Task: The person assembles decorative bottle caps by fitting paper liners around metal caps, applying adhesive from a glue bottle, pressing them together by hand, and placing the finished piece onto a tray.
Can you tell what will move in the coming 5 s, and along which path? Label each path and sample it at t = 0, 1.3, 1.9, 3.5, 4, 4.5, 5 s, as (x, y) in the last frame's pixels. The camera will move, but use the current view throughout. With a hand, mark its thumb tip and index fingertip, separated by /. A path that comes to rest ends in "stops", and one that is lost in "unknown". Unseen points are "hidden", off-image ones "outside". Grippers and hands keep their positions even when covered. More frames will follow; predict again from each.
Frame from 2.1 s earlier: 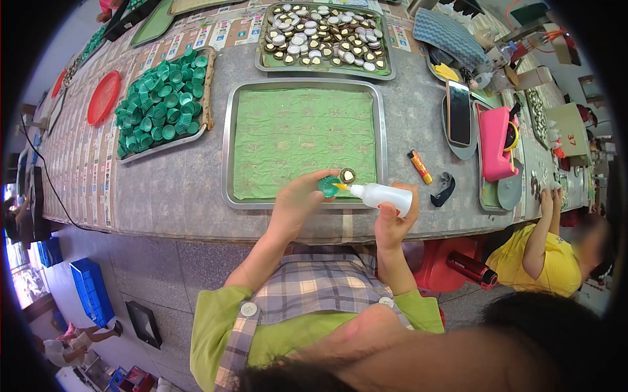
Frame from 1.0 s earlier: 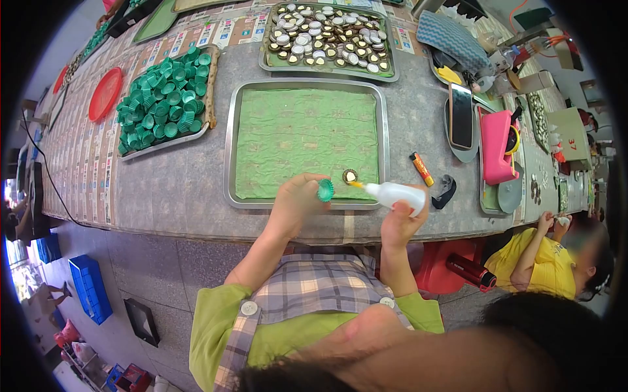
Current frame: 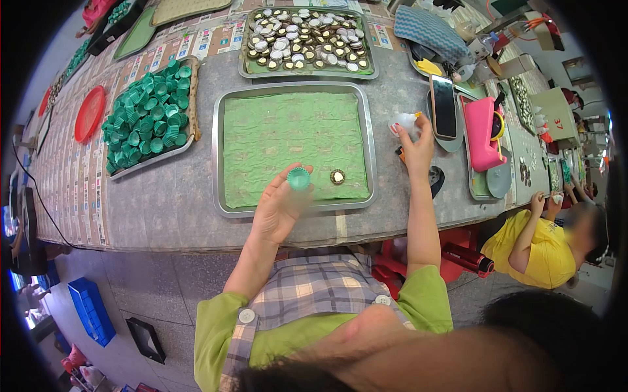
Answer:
green fluted paper liner: (298, 178) (305, 180) (316, 186) (322, 192) (322, 191) stops
brown round cap with cream heart: (338, 177) (337, 177) (324, 190) stops
left hand: (287, 182)/(297, 163) (297, 185)/(303, 164) (311, 192)/(312, 170) (321, 201)/(324, 181) (322, 202)/(322, 178) (323, 200)/(324, 177) (322, 196)/(322, 178)
right hand: (403, 124)/(415, 116) (340, 184)/(343, 174) (329, 199)/(334, 184) (332, 206)/(332, 192) unknown

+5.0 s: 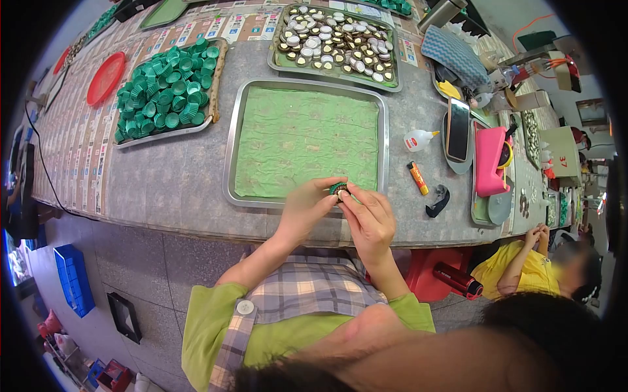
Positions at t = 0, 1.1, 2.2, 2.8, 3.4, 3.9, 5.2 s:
green fluted paper liner: (338, 188) (335, 185) (336, 186) (333, 184) (328, 184) (319, 177) (263, 126)
brown round cap with cream heart: (341, 193) (335, 188) hidden (332, 185) (328, 184) (321, 178) (263, 126)
left hand: (336, 197)/(339, 179) (334, 193)/(336, 173) (329, 194)/(329, 163) (330, 178)/(329, 160) (316, 166)/(332, 163) (324, 174)/(330, 160) (247, 118)/(249, 111)
right hand: (345, 205)/(347, 192) (345, 189)/(342, 170) (341, 190)/(335, 177) (342, 182)/(331, 170) (338, 183)/(328, 174) (333, 186)/(332, 169) (374, 169)/(373, 160)

